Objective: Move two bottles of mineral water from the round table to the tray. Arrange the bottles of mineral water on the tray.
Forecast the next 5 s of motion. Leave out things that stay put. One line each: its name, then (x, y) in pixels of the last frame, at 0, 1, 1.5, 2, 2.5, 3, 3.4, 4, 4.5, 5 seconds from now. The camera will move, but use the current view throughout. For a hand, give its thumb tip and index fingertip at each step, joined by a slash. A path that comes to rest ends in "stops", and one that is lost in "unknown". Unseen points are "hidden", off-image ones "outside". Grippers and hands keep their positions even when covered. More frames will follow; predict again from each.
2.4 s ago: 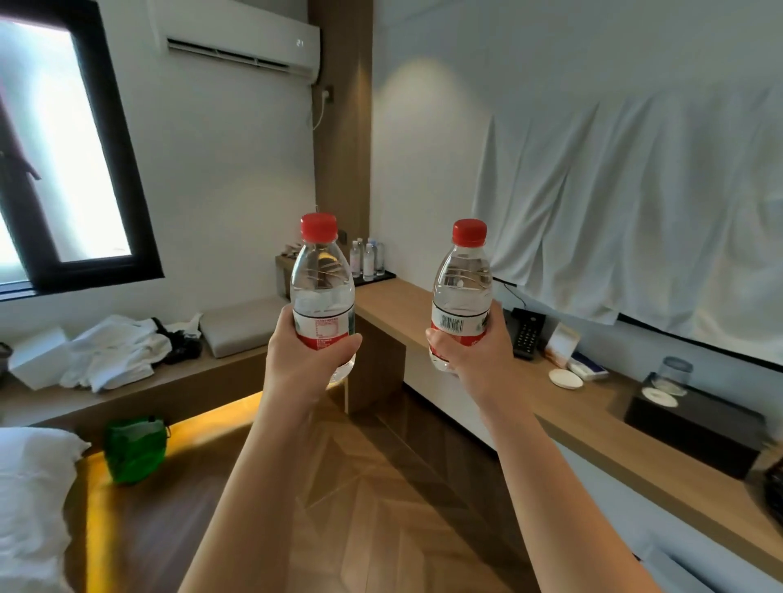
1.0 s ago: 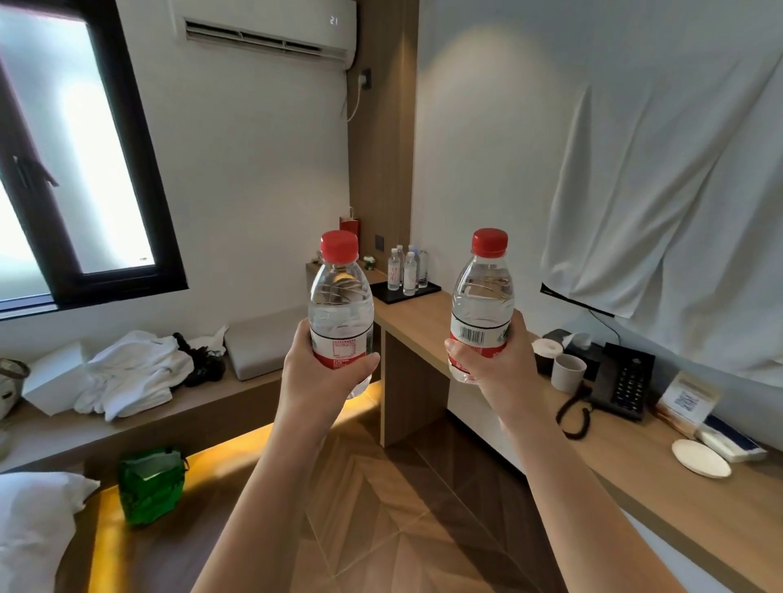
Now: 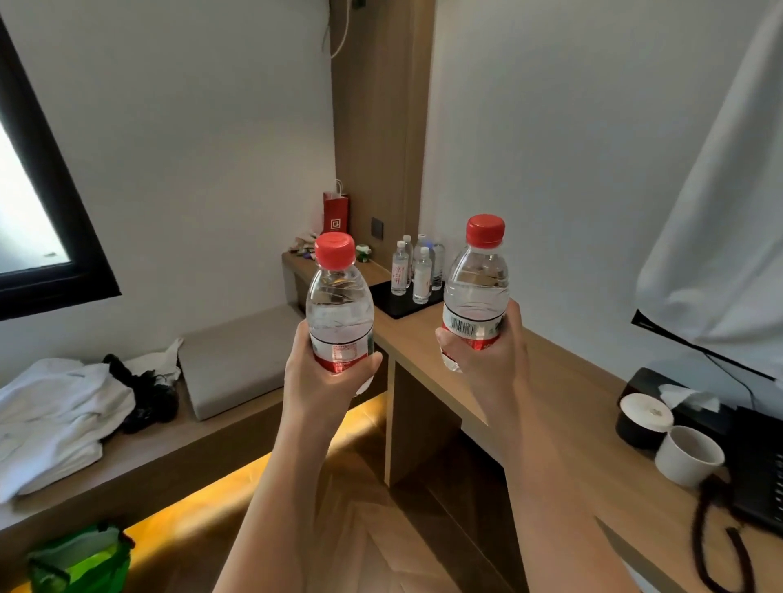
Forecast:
red-capped water bottle: (340, 315) (342, 234) (364, 228) (378, 234) (381, 272) (384, 280) stops
red-capped water bottle: (475, 295) (407, 230) (409, 227) (405, 239) (400, 275) (402, 284) stops
left hand: (381, 354)/(339, 311) (361, 251)/(340, 231) (379, 243)/(364, 226) (385, 249)/(381, 232) (381, 284)/(383, 273) (381, 292)/(387, 281) (371, 283)/(381, 276) (410, 230)/(416, 225) (422, 242)/(426, 240) (424, 246)/(429, 244)
right hand: (434, 330)/(477, 288) (389, 247)/(412, 227) (393, 241)/(411, 226) (391, 250)/(409, 238) (388, 286)/(404, 277) (390, 294)/(406, 288) (407, 295)/(420, 290) (435, 240)/(444, 240) (435, 243)/(444, 243) (448, 247)/(455, 247)

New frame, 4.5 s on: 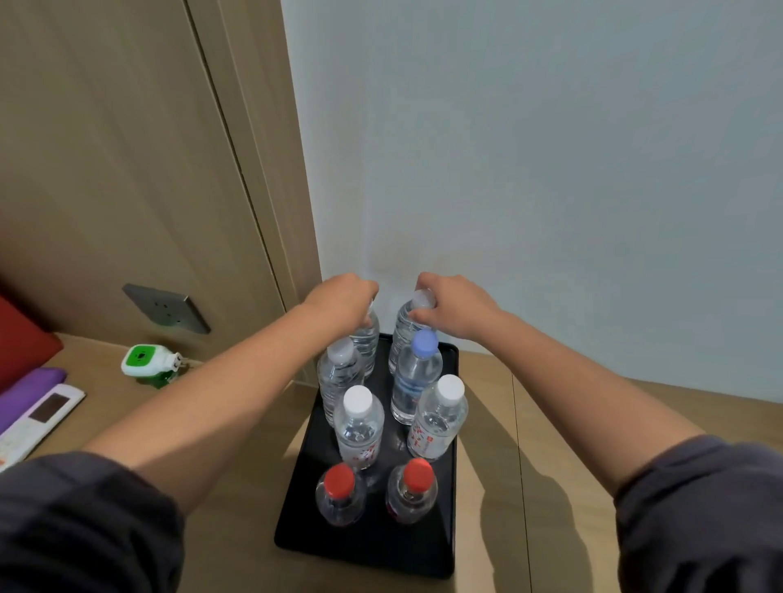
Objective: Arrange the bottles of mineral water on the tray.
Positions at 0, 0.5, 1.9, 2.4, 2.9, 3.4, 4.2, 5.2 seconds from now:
bottle with green-and-white cap: (365, 337) (379, 351) stops
blue-capped water bottle: (416, 377) (416, 377) (416, 377) (416, 377) (416, 377) (416, 377) (409, 376) (420, 329)
clear ribbed bottle with translucent cap: (340, 377) (340, 377) (344, 339) (347, 317) (347, 319) (346, 320) stops
clear ribbed bottle with translucent cap: (410, 328) (452, 330) (449, 332) (440, 325) (383, 300) stops
left hand: (367, 316)/(365, 297) (389, 334)/(389, 314) (359, 317)/(345, 305) (352, 289)/(348, 276) (343, 270)/(348, 259) (345, 278)/(349, 266) (382, 295)/(397, 265) (384, 293)/(396, 267)
right hand: (411, 310)/(421, 291) (452, 309)/(462, 297) (452, 305)/(456, 303) (443, 305)/(450, 305) (387, 288)/(390, 279) (390, 293)/(406, 287) (408, 343)/(429, 345) (418, 301)/(426, 294)

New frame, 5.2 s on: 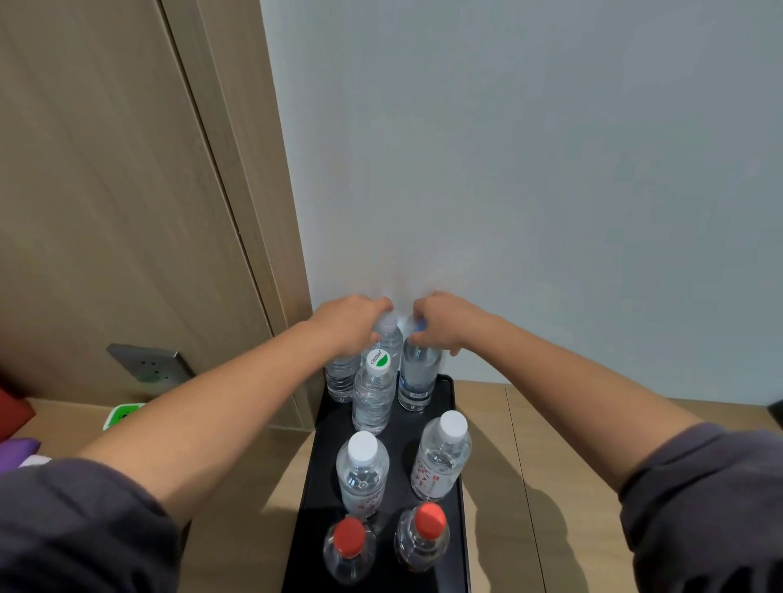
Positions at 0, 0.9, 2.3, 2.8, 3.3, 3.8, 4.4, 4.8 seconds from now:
bottle with green-and-white cap: (373, 391) (373, 391) (373, 391) (373, 391) (376, 399) (351, 399) (346, 395) (346, 395)
clear ribbed bottle with translucent cap: (343, 368) (343, 368) (354, 360) (355, 350) stops
left hand: (378, 331)/(388, 304) (390, 338)/(383, 311) (334, 319)/(347, 303) (351, 333)/(366, 320) (368, 371)/(382, 360) (330, 355)/(351, 358) (309, 376)/(345, 363) (314, 428)/(303, 425)
right hand: (413, 337)/(420, 330) (415, 329)/(421, 331) (411, 337)/(409, 334) (409, 335)/(410, 329) (410, 340)/(414, 331) (409, 342)/(415, 332) (406, 359)/(426, 342) (411, 390)/(425, 368)

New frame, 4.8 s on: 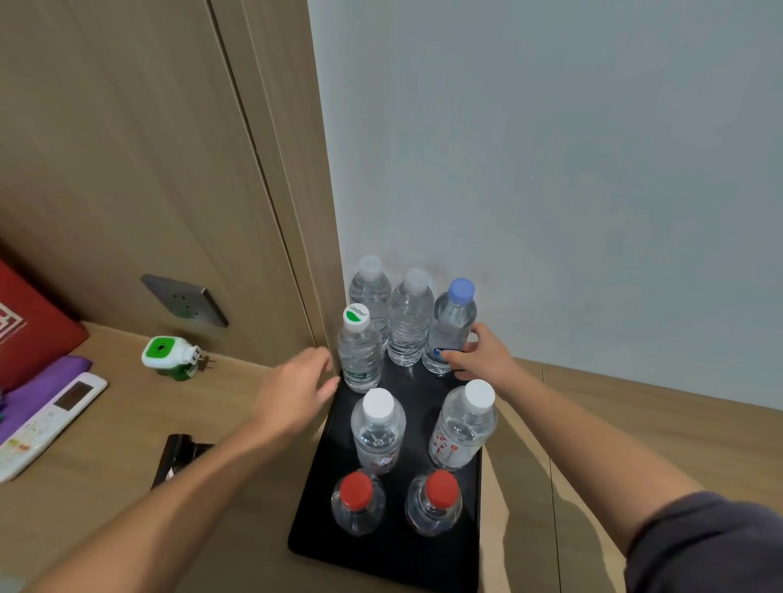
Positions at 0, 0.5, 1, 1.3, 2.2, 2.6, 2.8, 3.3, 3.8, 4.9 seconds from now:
white-capped bottle with red lettering: (378, 430) (378, 430) (378, 430) (378, 430) (382, 439) (384, 424) (405, 391) (402, 361) (401, 351) (401, 351)
white-capped bottle with red lettering: (462, 424) (462, 424) (462, 424) (462, 424) (460, 428) (460, 419) (456, 400) (441, 369) (443, 363) (445, 356)
left hand: (335, 380)/(324, 376) (380, 371)/(350, 398) (376, 374)/(344, 395) (370, 379)/(337, 406) (403, 408)/(380, 378) (409, 388)/(393, 361) (430, 357)/(417, 331) (419, 325)/(419, 298) (381, 397)/(382, 377) (365, 444)/(371, 417)
right hand: (438, 355)/(456, 334) (435, 359)/(456, 342) (434, 363)/(456, 344) (448, 378)/(463, 353) (451, 401)/(468, 375) (455, 382)/(473, 365) (450, 365)/(463, 341) (440, 332)/(453, 320) (438, 401)/(468, 361) (427, 400)/(448, 379)

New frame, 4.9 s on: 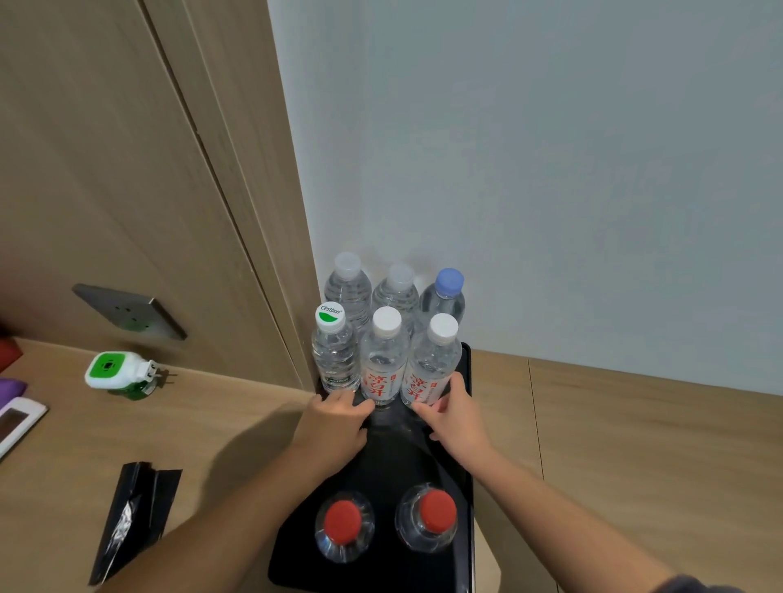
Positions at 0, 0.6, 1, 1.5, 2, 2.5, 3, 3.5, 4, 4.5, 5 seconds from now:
red-capped water bottle: (344, 526) (344, 526) (344, 526) (343, 540) (341, 512) (334, 445) (330, 448) (322, 445) (321, 446) (321, 445) (327, 415)
red-capped water bottle: (428, 517) (428, 517) (428, 517) (424, 525) (424, 511) (409, 455) (407, 453) (405, 451) (402, 449) (406, 445) (373, 419)
left hand: (349, 457)/(354, 427) (361, 418)/(358, 389) (344, 454)/(342, 449) (321, 521)/(343, 510) (350, 500)/(341, 475) (352, 423)/(322, 405) (353, 432)/(326, 401) (325, 427)/(328, 399) (323, 426)/(328, 397) (330, 435)/(324, 399) (316, 391)/(324, 378)
right hand: (413, 406)/(434, 382) (410, 407)/(433, 365) (423, 424)/(441, 385) (432, 514)/(423, 489) (421, 507)/(427, 468) (434, 450)/(413, 440) (417, 441)/(408, 425) (413, 439)/(403, 424) (391, 435)/(412, 401) (408, 431)/(416, 410) (377, 402)/(381, 391)

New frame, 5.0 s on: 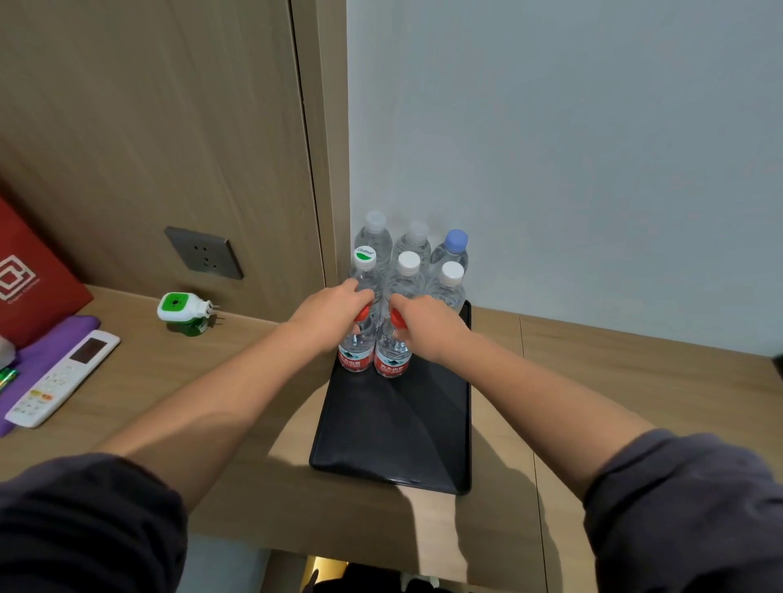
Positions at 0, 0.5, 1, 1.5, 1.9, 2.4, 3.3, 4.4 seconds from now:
white-capped bottle with red lettering: (445, 292) (445, 292) (445, 292) (445, 292) (445, 292) (441, 302) (440, 303) (442, 311)
left hand: (350, 319)/(357, 308) (356, 360)/(343, 324) (364, 367)/(349, 342) (362, 366)/(348, 342) (363, 364)/(349, 344) (396, 371)/(336, 336) (407, 365)/(331, 341) (398, 305)/(371, 247)
right hand: (398, 328)/(403, 318) (396, 365)/(412, 329) (384, 369)/(403, 348) (385, 373)/(401, 353) (382, 373)/(399, 354) (417, 358)/(445, 342) (422, 344)/(438, 333) (445, 323)/(460, 260)

